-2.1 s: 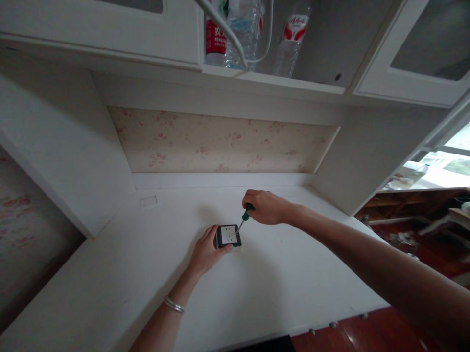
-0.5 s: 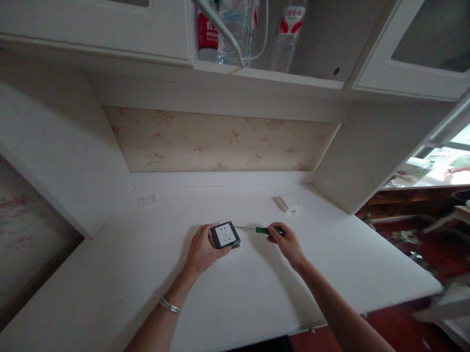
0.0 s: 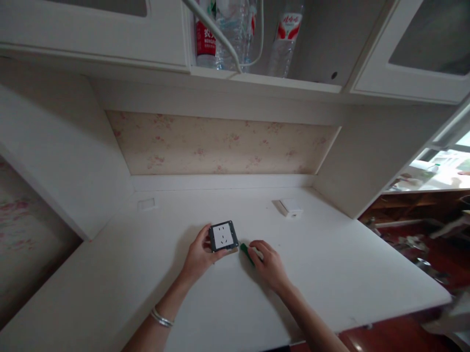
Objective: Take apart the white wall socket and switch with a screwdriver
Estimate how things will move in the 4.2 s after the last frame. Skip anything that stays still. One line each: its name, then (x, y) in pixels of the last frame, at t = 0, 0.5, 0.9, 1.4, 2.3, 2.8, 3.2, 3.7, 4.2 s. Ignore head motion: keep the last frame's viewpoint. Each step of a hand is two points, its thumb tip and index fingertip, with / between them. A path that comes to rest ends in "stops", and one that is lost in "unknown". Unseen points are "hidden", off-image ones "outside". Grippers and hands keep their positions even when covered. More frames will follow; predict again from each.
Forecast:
green-handled screwdriver: (246, 251) (263, 262) stops
left hand: (225, 249)/(214, 225) (223, 247)/(209, 222) (214, 237)/(216, 229) (214, 236)/(217, 232) (214, 236)/(218, 233) (215, 237)/(218, 231) (215, 237)/(217, 232) stops
right hand: (251, 249)/(247, 247) (231, 234)/(227, 229) (236, 233)/(232, 228) (236, 234)/(232, 229) (236, 235)/(234, 230) (236, 236)/(235, 230) (236, 236)/(236, 230) (233, 237)/(231, 230) (233, 236)/(231, 233)

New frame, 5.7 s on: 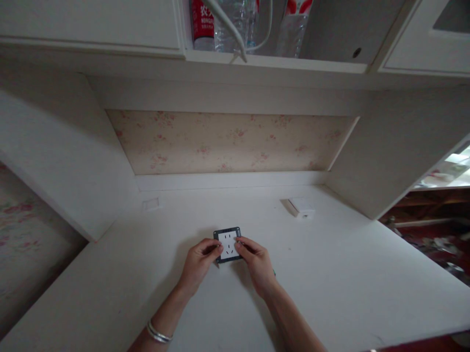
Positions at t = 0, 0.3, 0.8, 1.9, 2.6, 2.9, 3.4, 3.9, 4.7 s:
left hand: (223, 247)/(223, 245) (222, 246)/(223, 244) (223, 247)/(222, 245) (225, 248)/(225, 246) (223, 247)/(218, 252) (222, 245)/(222, 242) (222, 246)/(220, 250) (218, 243)/(220, 244) (165, 218)/(164, 218)

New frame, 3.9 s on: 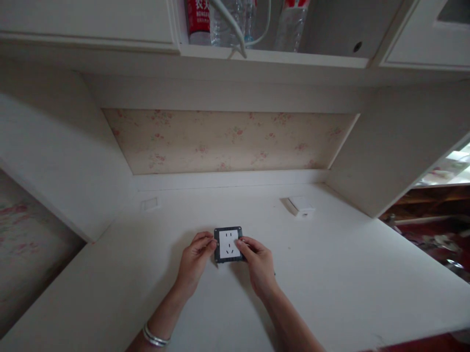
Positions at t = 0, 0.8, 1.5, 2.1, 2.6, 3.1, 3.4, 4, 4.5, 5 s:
dark-rimmed socket module: (229, 244) (231, 242) (178, 237) (173, 210) (160, 198) (160, 193) stops
white socket back box: (222, 265) (222, 265) (222, 265) (222, 265) (222, 265) (222, 265) (200, 243) (176, 219) (167, 197) (169, 190)
left hand: (216, 243)/(219, 243) (163, 218)/(162, 218) (174, 242)/(181, 238) (172, 209)/(175, 212) (156, 203)/(155, 207) (152, 202)/(155, 207) (151, 235)/(152, 227) (157, 213)/(158, 212) (153, 208)/(152, 205) (161, 200)/(158, 202)
right hand: (238, 241)/(237, 240) (241, 240)/(241, 238) (192, 229)/(193, 228) (183, 215)/(181, 214) (173, 230)/(168, 229) (164, 229)/(158, 224) (208, 258)/(204, 243) (197, 231)/(195, 231) (180, 213)/(176, 213) (179, 215)/(178, 199)

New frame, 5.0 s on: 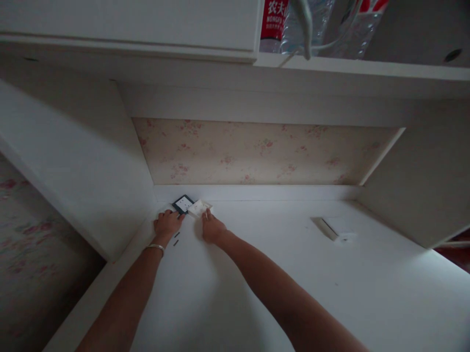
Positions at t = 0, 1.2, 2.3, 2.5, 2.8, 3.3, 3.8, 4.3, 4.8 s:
green-handled screwdriver: hidden (301, 295) (166, 307) (160, 302) (157, 303) (162, 297) (150, 321) stops
white wall switch: (338, 229) (343, 230) (281, 285) (278, 290) (276, 291) (276, 291) (274, 297) stops
white switch cover frame: hidden hidden (275, 277) (272, 283) (271, 283) (271, 284) (269, 289) (270, 290) (273, 290)
white socket cover frame: (164, 209) (180, 226) stops
left hand: (184, 215)/(179, 216) (322, 316)/(300, 282) (172, 343)/(179, 328) (164, 335)/(169, 320) (168, 330)/(171, 314) (191, 324)/(190, 301) (269, 329)/(255, 271) (274, 334)/(258, 272) (288, 333)/(264, 272)
right hand: (205, 235)/(203, 215) (339, 234)/(358, 227) (286, 312)/(295, 281) (279, 321)/(291, 285) (288, 328)/(287, 272) (292, 326)/(284, 270) (300, 332)/(288, 271) stops

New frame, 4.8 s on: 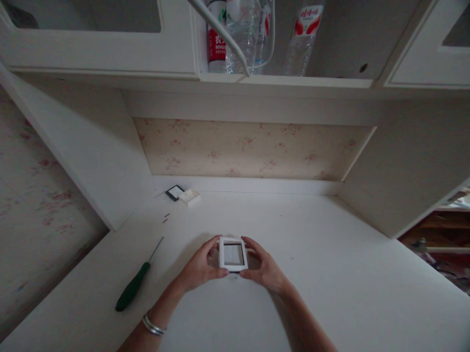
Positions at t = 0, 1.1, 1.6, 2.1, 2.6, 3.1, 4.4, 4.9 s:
dark-rimmed socket module: (175, 193) (175, 193) (177, 190) (165, 193) (166, 189) (162, 193) stops
white socket back box: (189, 198) (189, 198) (189, 198) (189, 198) (189, 198) (182, 193) stops
white switch cover frame: (233, 254) (196, 196) stops
left hand: (228, 273)/(223, 237) (198, 211)/(197, 209) (177, 199)/(176, 195) (168, 199)/(164, 195) (175, 196)/(173, 192) (181, 202)/(188, 194) (190, 218)/(190, 214) (145, 278)/(139, 275)

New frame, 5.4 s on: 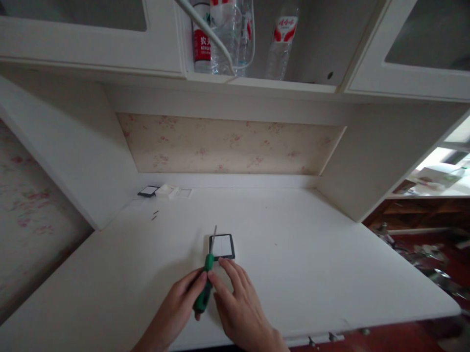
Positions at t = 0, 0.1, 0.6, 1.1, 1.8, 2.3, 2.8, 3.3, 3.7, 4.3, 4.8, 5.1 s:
green-handled screwdriver: (207, 274) (223, 277) (267, 267) (261, 236) (251, 224) (253, 223) (253, 230) (264, 237) (266, 232) (267, 239) (268, 231) (268, 239)
left hand: (206, 273)/(212, 275) (221, 276)/(228, 276) (240, 261)/(243, 255) (227, 258)/(225, 234) (227, 257)/(227, 235) (228, 258)/(227, 236) (229, 257)/(230, 236) stops
right hand: (224, 298)/(213, 271) (227, 304)/(220, 270) (257, 274)/(260, 263) (262, 233)/(260, 236) (251, 219)/(250, 227) (252, 217)/(251, 227) (254, 242)/(251, 236) (264, 241)/(263, 238) (264, 237)/(263, 233) (267, 241)/(265, 239) (264, 238)/(263, 234) (267, 243)/(267, 239)

